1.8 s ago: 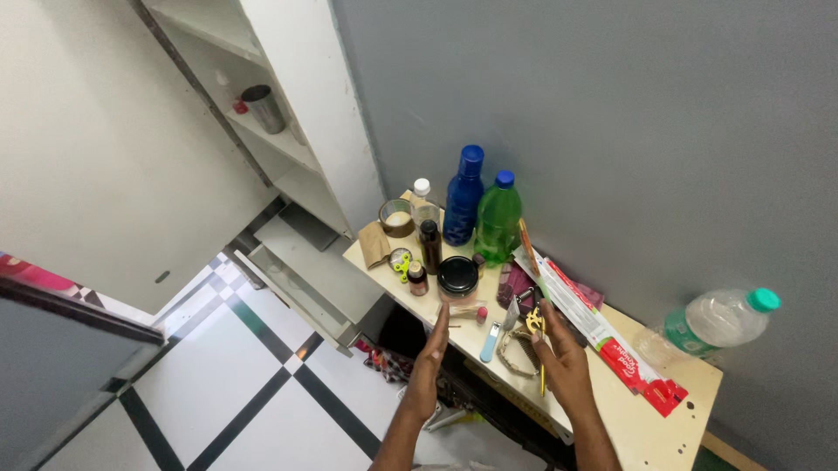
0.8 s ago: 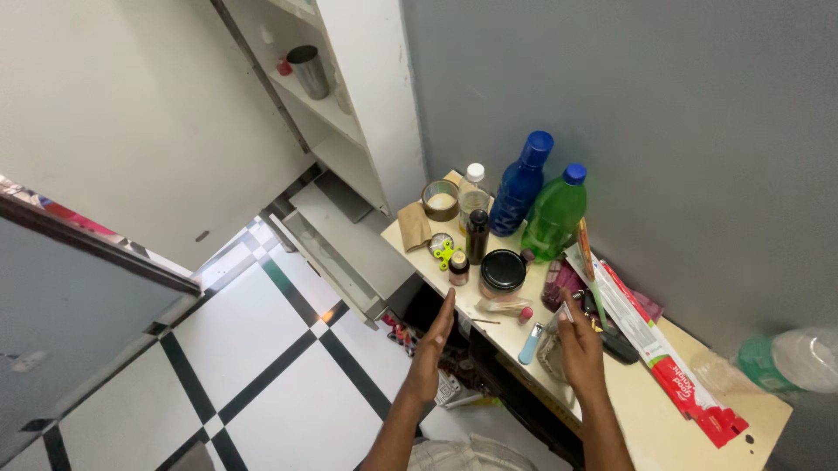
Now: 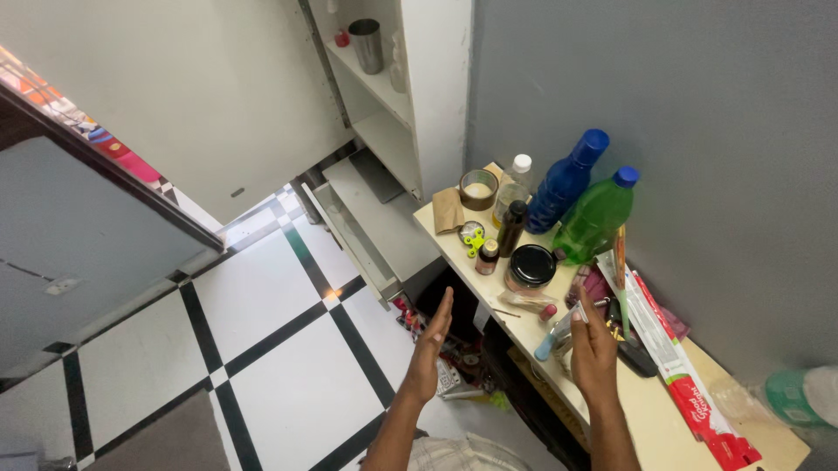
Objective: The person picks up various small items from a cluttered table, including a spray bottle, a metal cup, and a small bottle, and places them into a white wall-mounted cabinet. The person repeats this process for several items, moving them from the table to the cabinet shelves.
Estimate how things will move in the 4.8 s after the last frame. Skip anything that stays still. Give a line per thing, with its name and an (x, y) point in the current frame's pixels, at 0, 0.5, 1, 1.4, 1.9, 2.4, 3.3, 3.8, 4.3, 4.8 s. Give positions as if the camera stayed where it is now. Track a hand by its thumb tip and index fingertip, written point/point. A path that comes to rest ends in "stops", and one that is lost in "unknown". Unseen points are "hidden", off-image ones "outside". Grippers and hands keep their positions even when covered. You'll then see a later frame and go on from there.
small white squeeze tube: (566, 324) (505, 310) (398, 265) (333, 263) (283, 256) (245, 205) (246, 171) (227, 154) (226, 131) (251, 82)
left hand: (434, 326)/(446, 288) (364, 308)/(385, 273) (247, 298)/(268, 262) (194, 331)/(201, 294) (150, 346)/(145, 315) (122, 291)/(108, 268) (130, 239)/(128, 219) (94, 191)/(105, 173) (90, 144)/(112, 126) (132, 85)/(161, 75)
right hand: (576, 314)/(579, 287) (515, 303)/(517, 276) (404, 251)/(405, 231) (334, 247)/(333, 231) (278, 243)/(275, 229) (239, 189)/(233, 182) (243, 156)/(241, 151) (226, 139)/(233, 138) (229, 117)/(237, 112) (255, 71)/(266, 66)

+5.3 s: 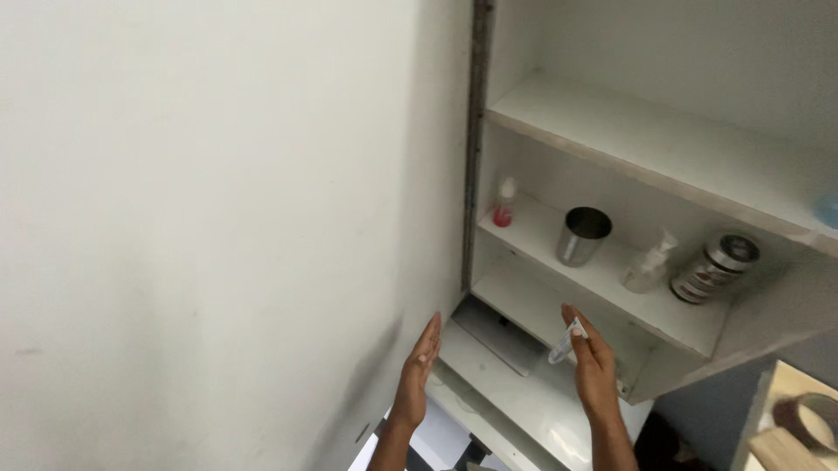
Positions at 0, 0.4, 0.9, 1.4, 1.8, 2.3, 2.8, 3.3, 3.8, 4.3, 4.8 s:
small white squeeze tube: (566, 341) (665, 388) (724, 423) (693, 356) (682, 324) (681, 312) (684, 317) (690, 314) (688, 313) (683, 317) (669, 323)
left hand: (422, 347)/(435, 314) (515, 343)/(529, 316) (581, 344)/(598, 324) (577, 309)/(596, 293) (564, 292)/(585, 285) (569, 288)/(590, 281) (572, 285)/(596, 284) (576, 292)/(600, 290) (578, 290)/(603, 290) (578, 291)/(602, 291) (587, 297)/(610, 303)
right hand: (577, 329)/(573, 310) (677, 381)/(674, 360) (740, 421)/(738, 398) (708, 358)/(705, 338) (699, 320)/(701, 303) (699, 313)/(703, 296) (690, 321)/(703, 311) (677, 322)/(698, 311) (672, 322)/(691, 313) (663, 327)/(683, 318) (663, 351)/(689, 344)

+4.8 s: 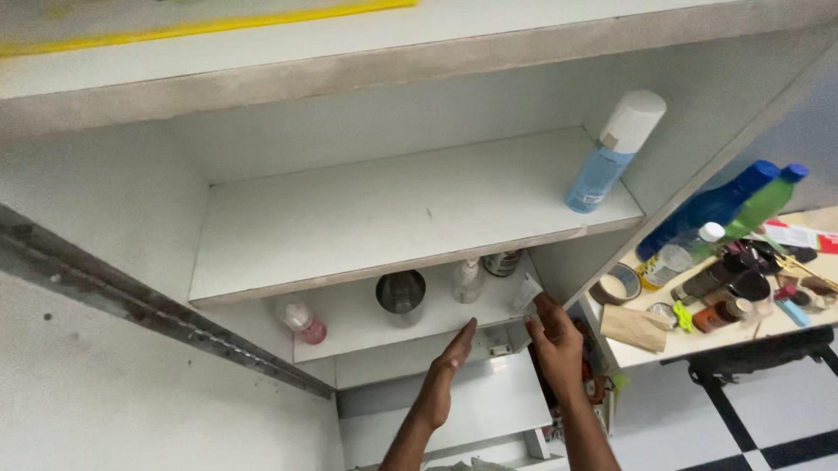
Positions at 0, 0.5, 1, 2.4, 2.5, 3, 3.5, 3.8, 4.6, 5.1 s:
left hand: (454, 350)/(470, 321) (479, 355)/(492, 321) (507, 380)/(519, 339) outside outside outside outside outside outside outside
right hand: (530, 321)/(541, 297) (567, 355)/(579, 328) (651, 412)/(657, 386) outside outside outside outside outside outside outside

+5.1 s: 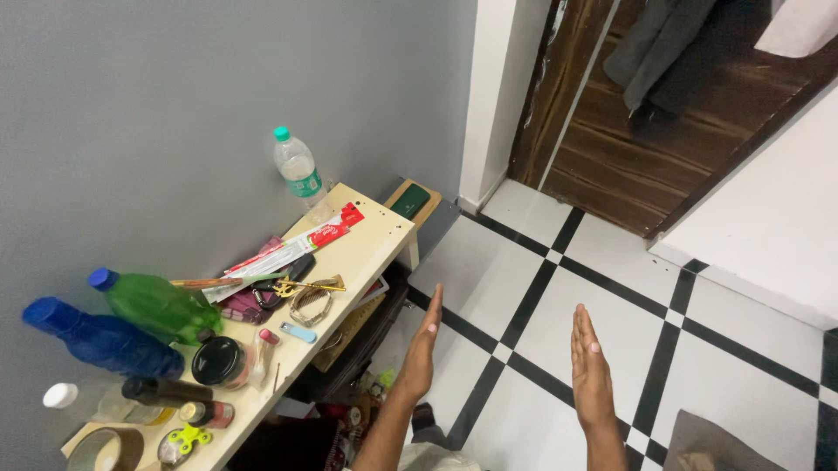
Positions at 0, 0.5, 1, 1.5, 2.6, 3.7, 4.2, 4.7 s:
left hand: (430, 319)/(436, 289) (434, 259)/(440, 237) (416, 214)/(427, 197) (394, 209)/(402, 194) (363, 194)/(347, 184) (289, 275)/(263, 269) (255, 332)/(230, 321) (238, 381)/(214, 369)
right hand: (593, 338)/(583, 310) (579, 274)/(569, 256) (558, 233)/(552, 219) (524, 210)/(517, 200) (445, 139)/(427, 141) (351, 173)/(333, 185) (317, 211)/(301, 218) (292, 249)/(276, 255)

